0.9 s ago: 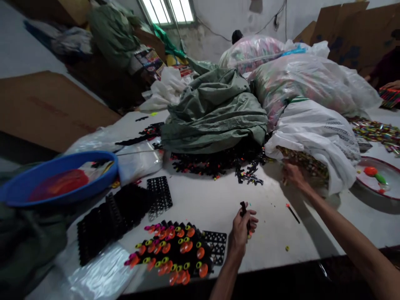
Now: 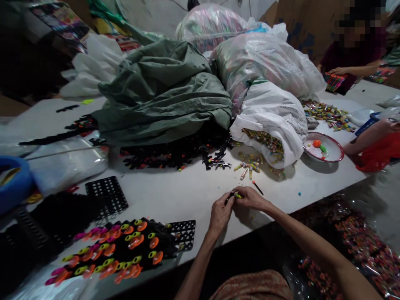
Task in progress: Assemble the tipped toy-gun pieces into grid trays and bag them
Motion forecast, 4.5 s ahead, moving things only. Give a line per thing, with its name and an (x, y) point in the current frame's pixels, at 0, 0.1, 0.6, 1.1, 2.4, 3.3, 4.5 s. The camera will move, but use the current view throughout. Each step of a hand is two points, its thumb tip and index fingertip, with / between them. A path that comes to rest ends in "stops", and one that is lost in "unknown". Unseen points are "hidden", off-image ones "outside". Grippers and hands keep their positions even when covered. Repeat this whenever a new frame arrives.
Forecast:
left hand: (234, 197)/(237, 192) (234, 198)/(236, 194) (235, 204)/(237, 208) (234, 204)/(237, 205) (230, 184)/(232, 182) (237, 200)/(238, 204) (222, 172)/(220, 168)
right hand: (235, 200)/(234, 195) (236, 195)/(238, 196) (236, 193)/(239, 189) (236, 192)/(241, 192) (245, 190)/(243, 187) (243, 194)/(239, 191) (241, 172)/(238, 172)

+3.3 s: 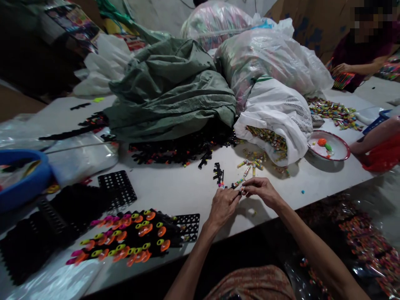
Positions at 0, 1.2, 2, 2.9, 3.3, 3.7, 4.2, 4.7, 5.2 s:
black toy gun with orange tip: (205, 159) (205, 159) (205, 159) (205, 159) (213, 162) (212, 168) (210, 177) (209, 178) (206, 180)
left hand: (240, 196)/(241, 199) (225, 169)/(223, 164) (237, 189)/(238, 191) (219, 172)/(221, 169) (213, 167)/(212, 168) unknown
right hand: (245, 189)/(242, 187) (244, 168)/(242, 169) (241, 186)/(237, 189) (240, 168)/(238, 169) (242, 164)/(242, 164) (235, 177)/(238, 173) (233, 179)/(230, 177) (230, 180)/(225, 182) (224, 189)/(218, 191)

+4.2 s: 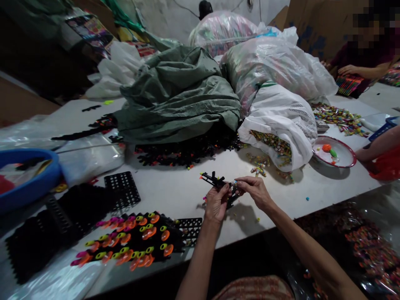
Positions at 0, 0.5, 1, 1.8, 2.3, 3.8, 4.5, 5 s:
black toy gun with orange tip: (214, 181) (213, 182) (210, 184) (220, 194) hidden hidden hidden hidden
left hand: (230, 186)/(227, 184) (228, 186)/(226, 185) (224, 190)/(220, 186) (202, 166)/(199, 160) (214, 167)/(208, 166) (247, 180)/(249, 181) (246, 188)/(247, 188) (244, 197)/(245, 199)
right hand: (237, 184)/(234, 182) (234, 185)/(229, 187) (228, 194)/(222, 196) (261, 177)/(258, 178) (257, 175)/(255, 172) (256, 177)/(251, 177) (253, 185)/(249, 189) (247, 194)/(250, 200)

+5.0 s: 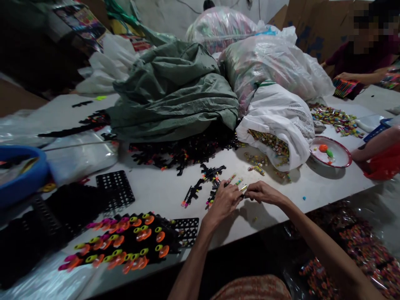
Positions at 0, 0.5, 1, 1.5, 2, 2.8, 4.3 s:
black toy gun with pink tip: (193, 193) (193, 193) (193, 193) (193, 193) (193, 193) (188, 201) (235, 209)
left hand: (242, 197)/(242, 199) (220, 167)/(223, 167) (239, 184)/(241, 184) (240, 189)/(240, 194) (238, 192)/(238, 191) (206, 186)/(208, 181) (240, 210)/(239, 214)

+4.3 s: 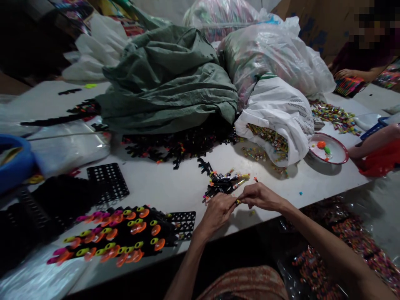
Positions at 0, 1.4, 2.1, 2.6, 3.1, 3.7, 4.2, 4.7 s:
black toy gun with yellow tip: (205, 166) (205, 166) (203, 162) (214, 174) (226, 196) (237, 218) (230, 265) (180, 279)
left hand: (237, 204)/(237, 208) (235, 200)/(236, 204) (207, 162)/(200, 160) (219, 171)/(214, 158) (228, 195)/(228, 174) (232, 208)/(237, 185) (228, 251)/(247, 229) (230, 279)/(246, 260)
right hand: (240, 202)/(238, 205) (240, 196)/(235, 198) (247, 154)/(248, 154) (242, 161)/(241, 160) (239, 193)/(233, 189) (245, 208)/(242, 211) (243, 253)/(253, 260) (238, 281)/(243, 280)

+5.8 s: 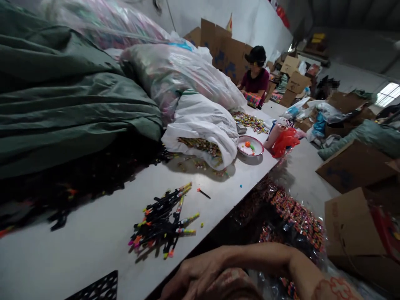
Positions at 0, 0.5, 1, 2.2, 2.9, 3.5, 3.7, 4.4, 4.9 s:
black toy gun piece: hidden hidden hidden (135, 244) outside hidden hidden hidden hidden
black toy gun with orange tip: hidden hidden hidden hidden hidden (139, 222) (123, 255) hidden hidden
black toy gun with orange tip: hidden hidden hidden hidden hidden hidden hidden (165, 227) (113, 249)
right hand: outside outside outside (125, 274)/(130, 268) outside (142, 251)/(142, 247) outside/(101, 294) (171, 228)/(175, 225) outside/(92, 291)

